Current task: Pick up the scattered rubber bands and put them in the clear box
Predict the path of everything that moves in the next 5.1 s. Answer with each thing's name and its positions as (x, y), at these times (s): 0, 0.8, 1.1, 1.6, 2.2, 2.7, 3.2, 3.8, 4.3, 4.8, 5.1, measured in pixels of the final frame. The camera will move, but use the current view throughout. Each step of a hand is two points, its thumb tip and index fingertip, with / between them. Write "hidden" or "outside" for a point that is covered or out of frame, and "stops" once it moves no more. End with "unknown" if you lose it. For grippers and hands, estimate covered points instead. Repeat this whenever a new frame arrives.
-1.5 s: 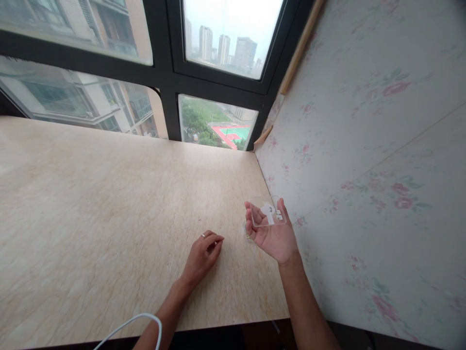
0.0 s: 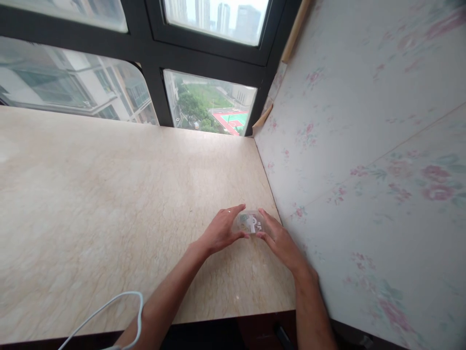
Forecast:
right hand: (258, 231)/(259, 208) (257, 230)/(255, 211) (257, 230)/(255, 212) (258, 230)/(256, 213) (259, 230)/(256, 213) (250, 231)/(253, 207) stops

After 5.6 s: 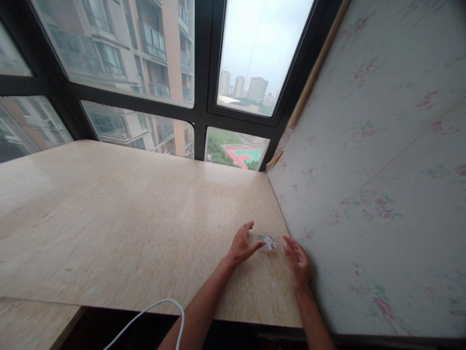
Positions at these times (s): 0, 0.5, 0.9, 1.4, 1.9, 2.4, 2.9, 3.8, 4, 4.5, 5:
clear plastic lid with label: (269, 242) (269, 242) (269, 242) (269, 242) (269, 242) (269, 242) (269, 242) (269, 242) (269, 242) (267, 241) (233, 240)
clear plastic box: (268, 245) (268, 245) (268, 245) (268, 245) (268, 245) (268, 245) (268, 245) (268, 245) (268, 245) (266, 244) (231, 243)
bunch of colored rubber bands: (267, 244) (267, 244) (267, 244) (267, 244) (267, 244) (267, 244) (267, 244) (267, 244) (267, 244) (265, 243) (230, 242)
left hand: (264, 243)/(255, 223) (217, 260)/(219, 265) (210, 268)/(209, 273) (211, 271)/(211, 277) (209, 271)/(210, 277) (208, 271)/(209, 278) (208, 269)/(210, 277) (211, 264)/(214, 271) (210, 265)/(215, 271) (210, 267)/(215, 272) (215, 254)/(213, 241)
right hand: (286, 246)/(285, 238) (244, 261)/(246, 288) (236, 270)/(250, 288) (238, 268)/(251, 287) (237, 267)/(245, 291) (235, 270)/(241, 294) (236, 269)/(240, 293) (239, 269)/(239, 293) (257, 258)/(256, 269) (267, 250)/(263, 226) (233, 250)/(232, 225)

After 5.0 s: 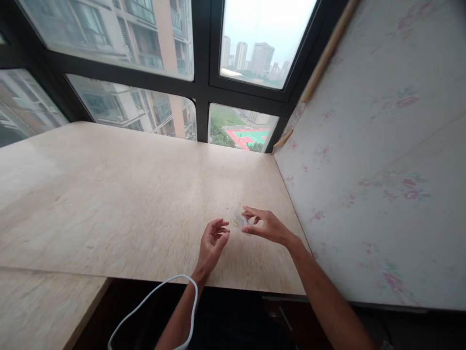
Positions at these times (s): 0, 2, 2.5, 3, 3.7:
clear plastic lid with label: (241, 221) hidden hidden hidden (284, 206)
clear plastic box: (240, 224) (133, 221) (121, 201) (124, 190) (264, 224)
bunch of colored rubber bands: (239, 223) (132, 220) (130, 208) (134, 207) (141, 204)
left hand: (225, 234)/(222, 222) (113, 218)/(133, 208) (134, 202)/(121, 197) (141, 186)/(123, 179) (270, 233)/(266, 211)
right hand: (243, 230)/(240, 207) (255, 222)/(255, 211) unknown

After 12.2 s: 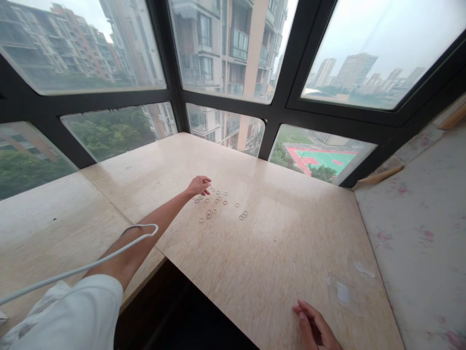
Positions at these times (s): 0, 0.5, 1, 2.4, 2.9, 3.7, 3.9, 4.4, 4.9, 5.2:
left hand: (211, 186)/(211, 183) (229, 202)/(229, 198) (223, 206)/(227, 207) (233, 226)/(237, 220) (234, 219)/(232, 214) (235, 234)/(234, 234) (236, 230)/(234, 232) (232, 224)/(232, 221) (215, 220)/(216, 220) (247, 252)/(247, 250)

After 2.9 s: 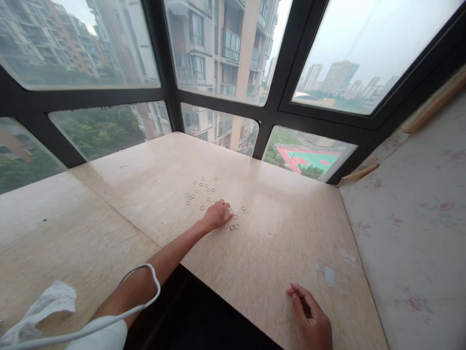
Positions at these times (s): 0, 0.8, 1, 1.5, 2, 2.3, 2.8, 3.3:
left hand: (232, 215)/(229, 211) (233, 229)/(232, 229) (234, 224)/(232, 226) (230, 219)/(230, 217) (214, 216)/(214, 216) (245, 243)/(245, 242) (342, 338)/(343, 332) outside
right hand: (294, 294)/(292, 287) (295, 294)/(292, 286) (295, 294)/(292, 287) (294, 294)/(292, 287) (295, 294)/(292, 287) (294, 294)/(292, 286) (230, 307)/(216, 319) (187, 338)/(188, 343)

